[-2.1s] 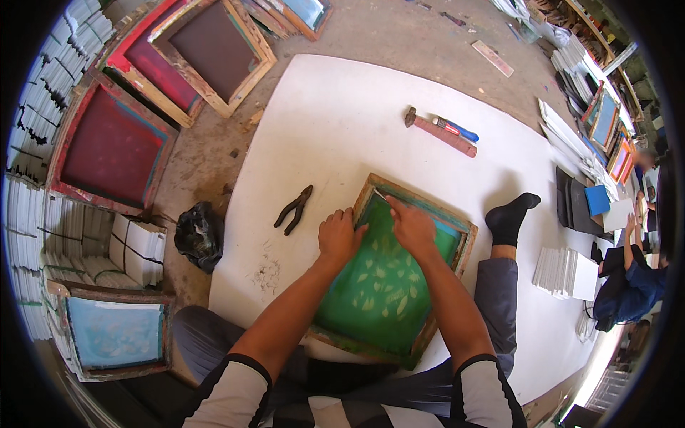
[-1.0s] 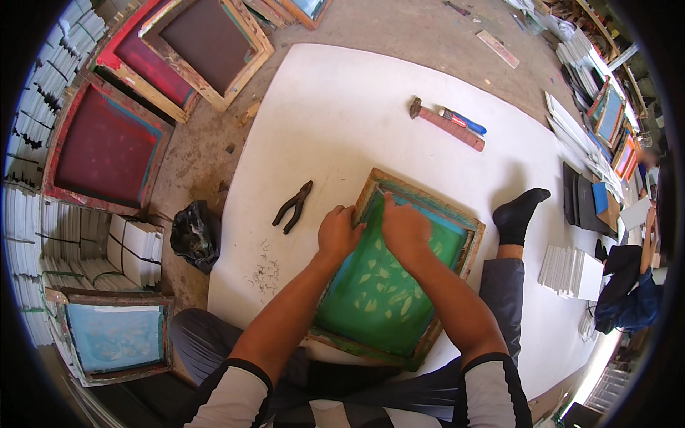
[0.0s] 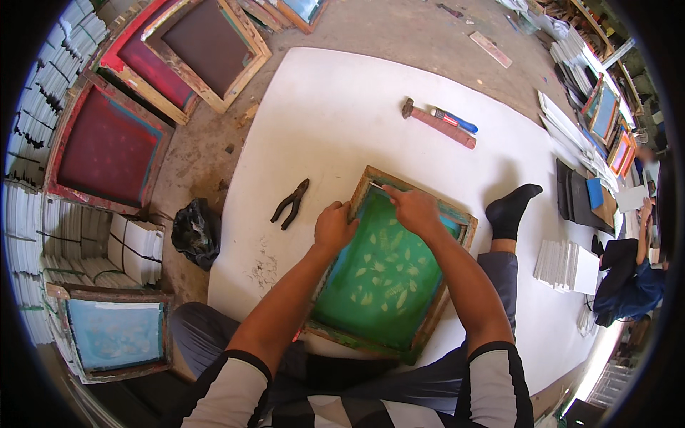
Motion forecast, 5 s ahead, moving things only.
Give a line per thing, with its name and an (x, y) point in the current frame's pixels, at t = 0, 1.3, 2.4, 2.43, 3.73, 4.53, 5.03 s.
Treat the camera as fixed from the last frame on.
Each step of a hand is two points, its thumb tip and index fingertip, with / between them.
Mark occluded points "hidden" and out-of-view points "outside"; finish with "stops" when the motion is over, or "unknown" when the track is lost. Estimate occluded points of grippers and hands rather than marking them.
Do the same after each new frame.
small red-handled screwdriver: (379, 187) (379, 188) (380, 193) (380, 192) (378, 191) (386, 199) (380, 200)

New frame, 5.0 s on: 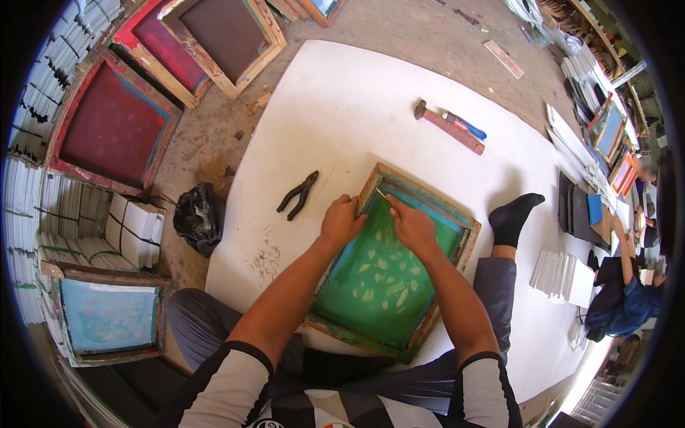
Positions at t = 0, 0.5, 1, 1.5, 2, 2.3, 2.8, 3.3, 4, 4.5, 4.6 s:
small red-handled screwdriver: (385, 198) (381, 195) (386, 200) (383, 201) (380, 199) (385, 200) (385, 204) (379, 204) (345, 237) (338, 242) (360, 227)
left hand: (364, 217)/(357, 199) (363, 218)/(355, 204) (363, 217)/(356, 202) (364, 217)/(356, 198) (364, 218)/(357, 202) (363, 217)/(356, 204) (362, 218)/(355, 200) (359, 230)/(348, 212) (331, 216)/(336, 222) (288, 251)/(278, 253) (302, 253)/(290, 248)
right hand: (394, 212)/(391, 197) (394, 216)/(390, 199) (389, 207)/(386, 195) (391, 217)/(387, 200) (389, 219)/(384, 202) (389, 213)/(383, 194) (388, 205)/(379, 201) (387, 220)/(385, 204) (346, 247)/(342, 230) (341, 255)/(341, 238) (362, 243)/(363, 227)

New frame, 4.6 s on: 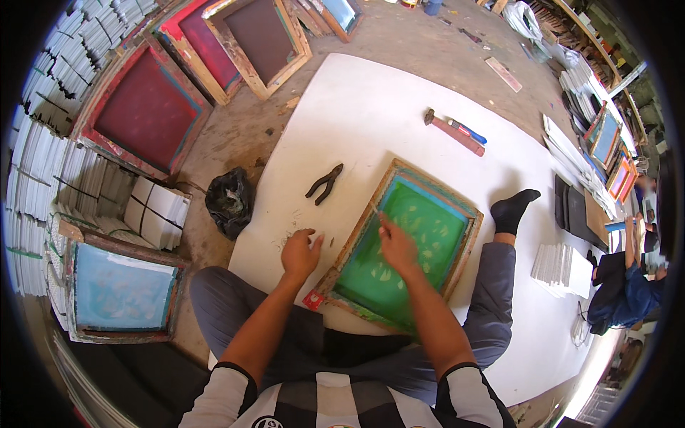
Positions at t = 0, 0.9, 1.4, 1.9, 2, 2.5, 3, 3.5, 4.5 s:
small red-handled screwdriver: (379, 215) (397, 195) (395, 192) (393, 193) (399, 198) (393, 197) stops
left hand: (325, 237)/(314, 234) (371, 227)/(361, 220) stops
right hand: (381, 229)/(381, 216) (404, 209)/(401, 197) (404, 205)/(397, 189) (402, 203)/(398, 192) (404, 201)/(398, 195) (401, 209)/(398, 197) (400, 214)/(398, 199) (400, 207)/(396, 199) (399, 214)/(396, 202)

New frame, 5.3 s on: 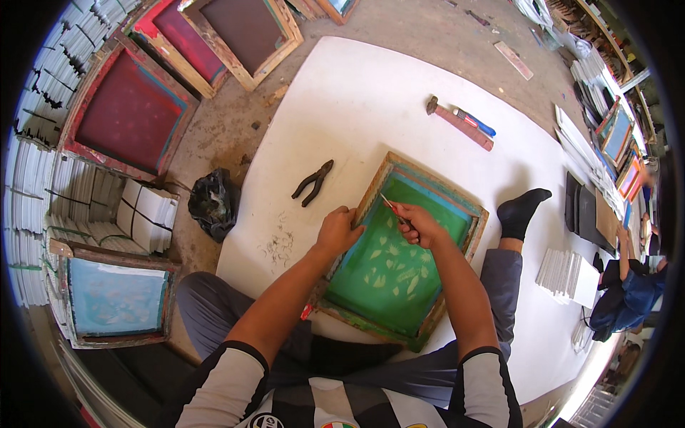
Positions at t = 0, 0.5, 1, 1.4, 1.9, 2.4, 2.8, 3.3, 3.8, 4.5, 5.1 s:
right hand: (396, 209)/(390, 200) (396, 218)/(393, 204) (393, 216)/(389, 201) (389, 212)/(385, 199) (395, 217)/(391, 203) (394, 216)/(391, 202) (392, 213)/(386, 200) (395, 217)/(391, 202) (395, 224)/(389, 208) (395, 219)/(386, 204) (392, 215)/(385, 203)

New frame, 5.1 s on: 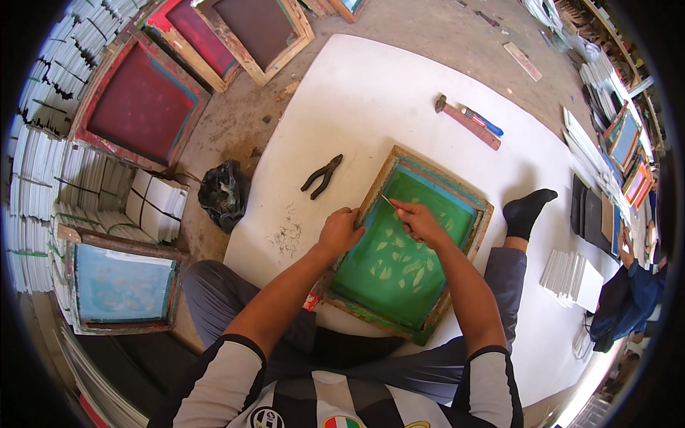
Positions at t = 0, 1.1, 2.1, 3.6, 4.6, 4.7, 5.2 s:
right hand: (397, 210)/(390, 199) (403, 219)/(395, 203) (394, 216)/(387, 199) (399, 207)/(392, 199) (391, 228)/(389, 208) (394, 226)/(388, 206) (395, 221)/(387, 203)

